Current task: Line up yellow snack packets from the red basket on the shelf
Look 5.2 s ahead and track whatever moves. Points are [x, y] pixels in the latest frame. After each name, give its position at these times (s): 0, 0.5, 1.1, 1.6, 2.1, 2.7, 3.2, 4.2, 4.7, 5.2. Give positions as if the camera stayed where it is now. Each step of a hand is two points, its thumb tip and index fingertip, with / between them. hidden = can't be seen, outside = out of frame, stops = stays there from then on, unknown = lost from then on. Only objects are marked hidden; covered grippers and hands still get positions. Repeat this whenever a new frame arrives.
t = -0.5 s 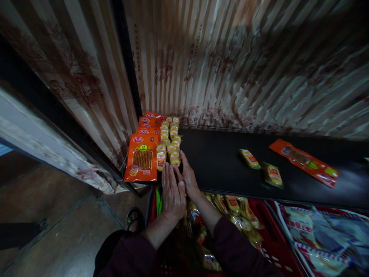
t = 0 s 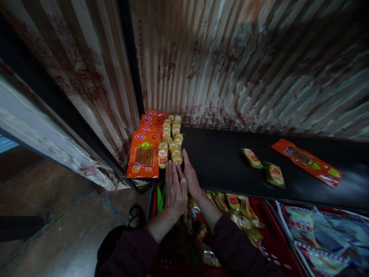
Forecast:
yellow snack packet with red label: hidden hidden hidden hidden hidden hidden hidden [195, 225] [191, 226] [188, 220]
left hand: [182, 181]/[174, 163] [182, 182]/[173, 165] [182, 181]/[174, 164] [187, 189]/[183, 172] [199, 216]/[201, 206] [203, 247]/[206, 239] [203, 258]/[206, 255] [196, 218]/[198, 218] [193, 211]/[191, 213] [187, 206]/[186, 208]
right hand: [176, 163]/[183, 149] [177, 171]/[183, 154] [179, 172]/[181, 156] [186, 181]/[187, 165] [202, 219]/[199, 200] [212, 249]/[201, 231] [208, 252]/[200, 242] [196, 227]/[198, 232] [197, 232]/[192, 228] [197, 230]/[191, 221]

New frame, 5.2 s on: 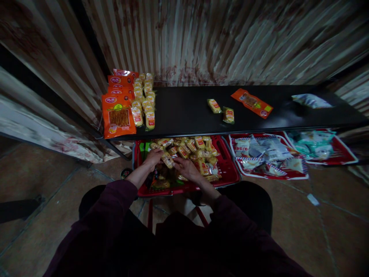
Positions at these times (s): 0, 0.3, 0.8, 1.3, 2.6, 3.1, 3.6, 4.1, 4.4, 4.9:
left hand: [166, 151]/[165, 153] [164, 154]/[163, 154] [163, 158]/[163, 155] [164, 162]/[164, 159] [164, 156]/[164, 155] [162, 151]/[162, 151] [163, 148]/[161, 150] stops
right hand: [174, 164]/[170, 161] [175, 162]/[173, 158] [175, 163]/[175, 159] [176, 162]/[176, 160] [175, 162]/[176, 157] [169, 166]/[170, 158] [166, 166]/[169, 159] [167, 165]/[170, 157] stops

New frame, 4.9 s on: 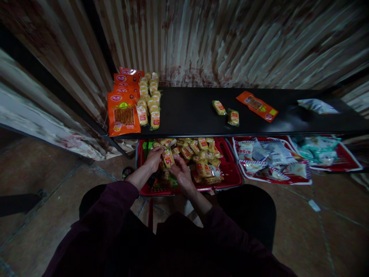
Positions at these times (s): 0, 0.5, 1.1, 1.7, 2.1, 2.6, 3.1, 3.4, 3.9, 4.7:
yellow snack packet with red label: [168, 158] [170, 159] [173, 156] [170, 160] [168, 159] [170, 158] [173, 155] [170, 150] [158, 136] [144, 120]
left hand: [166, 148]/[165, 148] [167, 148]/[165, 148] [170, 155]/[169, 154] [169, 155]/[167, 153] [167, 155]/[165, 153] [169, 153]/[167, 152] [172, 154]/[169, 154] [166, 152]/[166, 152] [153, 144]/[155, 140] [141, 130]/[143, 121]
right hand: [172, 163]/[173, 156] [173, 162]/[174, 156] [173, 163]/[175, 156] [171, 164]/[172, 156] [171, 163]/[171, 155] [172, 162]/[172, 155] [172, 162]/[173, 158] [170, 159]/[171, 152] [159, 145]/[159, 138] [149, 129]/[149, 120]

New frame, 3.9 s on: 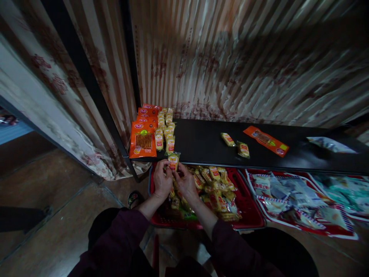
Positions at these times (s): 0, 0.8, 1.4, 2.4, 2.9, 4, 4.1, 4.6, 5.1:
yellow snack packet with red label: [173, 162] [162, 147] stops
left hand: [168, 169]/[171, 165] [158, 155]/[161, 147] [158, 154]/[160, 146] [160, 151]/[162, 144] [160, 148]/[159, 140] [160, 147]/[159, 138] [160, 146]/[159, 137] [160, 147]/[159, 138] [173, 160]/[179, 156]
right hand: [174, 170]/[173, 164] [166, 155]/[166, 147] [166, 158]/[162, 149] [171, 156]/[168, 149] [170, 151]/[176, 140] [170, 149]/[173, 140] [170, 149]/[173, 140] [170, 151]/[175, 141] [176, 162]/[178, 150]

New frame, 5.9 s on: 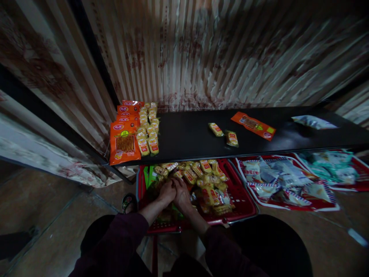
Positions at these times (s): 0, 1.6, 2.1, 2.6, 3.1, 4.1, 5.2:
yellow snack packet with red label: hidden hidden [174, 194] [175, 191] [175, 186] [174, 182] [175, 179]
right hand: [173, 191]/[171, 179] [176, 193]/[173, 186] [174, 190]/[173, 186] [176, 187]/[178, 181] [179, 181]/[181, 178] stops

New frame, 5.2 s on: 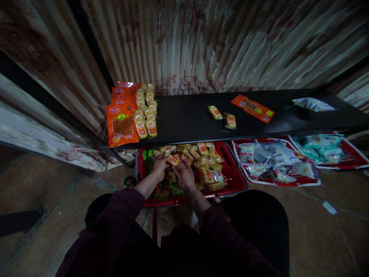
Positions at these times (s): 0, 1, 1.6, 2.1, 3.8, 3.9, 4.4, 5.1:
right hand: [179, 162]/[181, 159] [173, 168]/[175, 161] [173, 168]/[175, 161] unknown

